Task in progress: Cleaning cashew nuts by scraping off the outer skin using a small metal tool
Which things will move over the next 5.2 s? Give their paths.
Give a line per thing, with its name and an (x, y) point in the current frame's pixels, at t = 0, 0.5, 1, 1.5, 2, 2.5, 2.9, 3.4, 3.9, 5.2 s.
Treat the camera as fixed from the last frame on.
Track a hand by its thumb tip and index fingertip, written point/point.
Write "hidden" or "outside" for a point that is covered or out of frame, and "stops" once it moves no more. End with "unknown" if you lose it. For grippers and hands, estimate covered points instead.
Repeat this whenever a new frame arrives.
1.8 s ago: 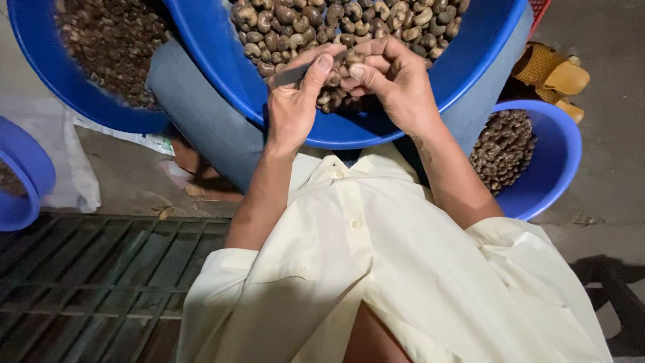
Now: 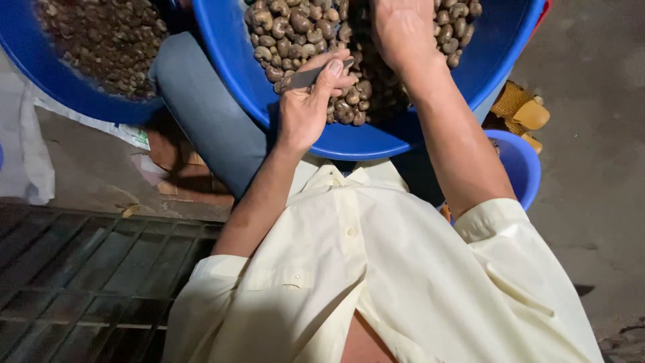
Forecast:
small flat metal blade: (316, 74) (307, 76) (315, 80) (318, 78) (315, 80) (311, 71) (305, 67) (307, 73) (324, 88) (324, 85)
cashew nut: hidden (346, 56) (355, 69) (363, 74) hidden hidden hidden hidden hidden hidden
cashew nut: hidden hidden hidden hidden hidden hidden hidden (350, 42) (364, 64) (366, 72)
left hand: (334, 67)/(346, 54) (327, 64)/(340, 45) (338, 71)/(348, 55) (336, 70)/(347, 58) (337, 73)/(347, 65) (329, 63)/(344, 48) (318, 60)/(329, 40) (318, 64)/(332, 37) (343, 78)/(358, 60) (340, 80)/(355, 61)

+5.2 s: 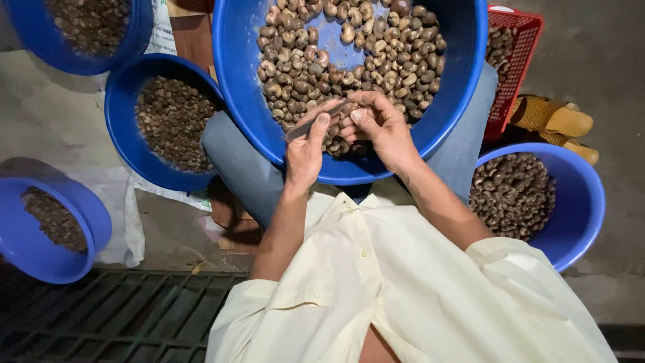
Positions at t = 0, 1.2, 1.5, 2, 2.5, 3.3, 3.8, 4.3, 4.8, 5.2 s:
small flat metal blade: (313, 122) (314, 122) (301, 120) (297, 118) (304, 126) (300, 125) (309, 123) stops
cashew nut: hidden hidden hidden hidden (337, 104) (334, 104) (343, 107) (350, 107) hidden hidden
left hand: (324, 116)/(334, 101) (324, 113)/(335, 104) (309, 111)/(320, 96) (304, 109)/(313, 94) (319, 113)/(327, 96) (313, 112)/(322, 96) (319, 114)/(330, 99) (317, 116)/(327, 101) stops
right hand: (354, 113)/(350, 99) (528, 32)/(547, 8) (364, 66)/(362, 41) (339, 88)/(338, 86) (337, 111)/(336, 91) (336, 115)/(336, 91) (341, 114)/(341, 90) (356, 108)/(356, 93) (528, 47)/(543, 33) (374, 39)/(372, 17)

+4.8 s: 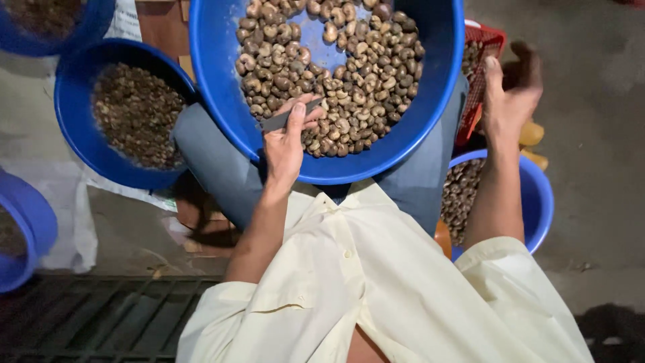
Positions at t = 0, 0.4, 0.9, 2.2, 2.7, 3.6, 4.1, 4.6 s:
left hand: (300, 108)/(312, 97) (295, 106)/(307, 95) (291, 107)/(304, 95) (308, 115)/(322, 103) (305, 116)/(318, 104) (302, 115)/(314, 100) (314, 115)/(322, 100) (312, 113)/(321, 99)
right hand: (496, 57)/(508, 45) (357, 37)/(355, 15) (318, 58)/(317, 43) (330, 116)/(334, 100) (330, 117)/(333, 101) (333, 112)/(330, 99) (339, 113)/(333, 93) (335, 120)/(332, 95)

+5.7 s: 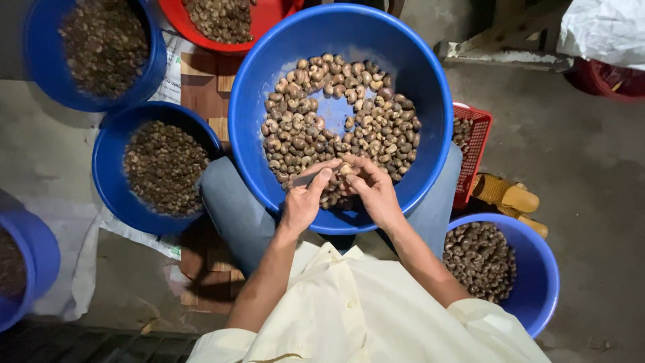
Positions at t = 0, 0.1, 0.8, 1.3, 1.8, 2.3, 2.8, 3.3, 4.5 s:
small flat metal blade: (313, 177) (314, 179) (310, 171) (269, 169) (262, 173) (269, 171) (276, 172) (282, 171) (284, 176)
cashew nut: (346, 169) (346, 170) (489, 117) hidden hidden hidden hidden hidden hidden
left hand: (328, 171)/(338, 164) (329, 170)/(339, 163) (326, 164)/(335, 159) (286, 155)/(293, 148) (277, 160)/(278, 148) (283, 160)/(284, 147) (287, 162)/(290, 149) (294, 165)/(298, 151) (297, 171)/(306, 160)
right hand: (351, 177)/(347, 158) (351, 177)/(347, 158) (485, 118)/(495, 106) (414, 126)/(413, 112) (318, 166)/(307, 160) (324, 172)/(322, 169) (327, 180)/(308, 161) (319, 160)/(312, 146) (311, 169)/(321, 159)

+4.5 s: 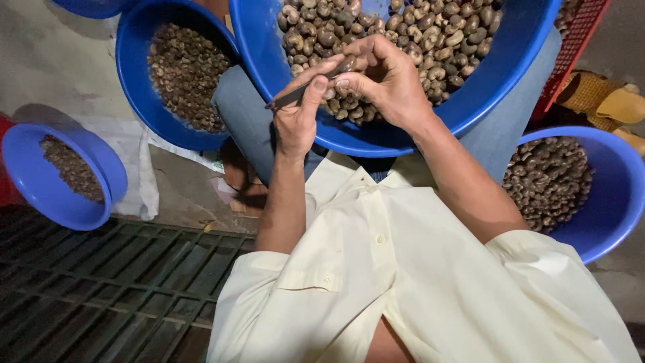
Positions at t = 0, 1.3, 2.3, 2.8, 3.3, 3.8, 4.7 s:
small flat metal blade: (304, 90) (304, 88) (299, 81) (302, 78) (300, 76) (306, 81) (304, 81)
left hand: (321, 82)/(333, 66) (322, 80)/(329, 63) (311, 72)/(317, 50) (313, 70)/(320, 48) (311, 69)/(322, 48) (320, 71)/(330, 53) (322, 73)/(329, 55)
right hand: (340, 78)/(353, 63) (363, 68)/(362, 44) (370, 42)/outside (373, 51)/(361, 28) (350, 40)/(345, 28) (344, 55)/(338, 23) (347, 58)/(342, 19)

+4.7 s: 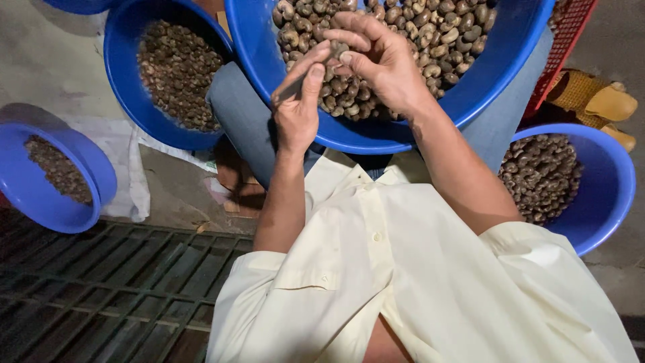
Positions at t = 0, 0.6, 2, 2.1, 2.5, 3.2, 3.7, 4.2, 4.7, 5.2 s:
left hand: (319, 71)/(326, 53) (316, 71)/(322, 52) (296, 72)/(297, 44) (297, 71)/(299, 44) (306, 74)/(312, 45) (309, 73)/(320, 50) (303, 72)/(314, 48) (307, 74)/(321, 53) (311, 73)/(323, 51) (313, 72)/(326, 53)
right hand: (343, 56)/(339, 17) (340, 58)/(331, 32) (333, 55)/(320, 31) (331, 57)/(323, 30) (338, 47)/(334, 41) (334, 63)/(327, 38) (334, 63)/(325, 38) (336, 59)/(327, 33) (335, 62)/(326, 36) (335, 63)/(329, 38)

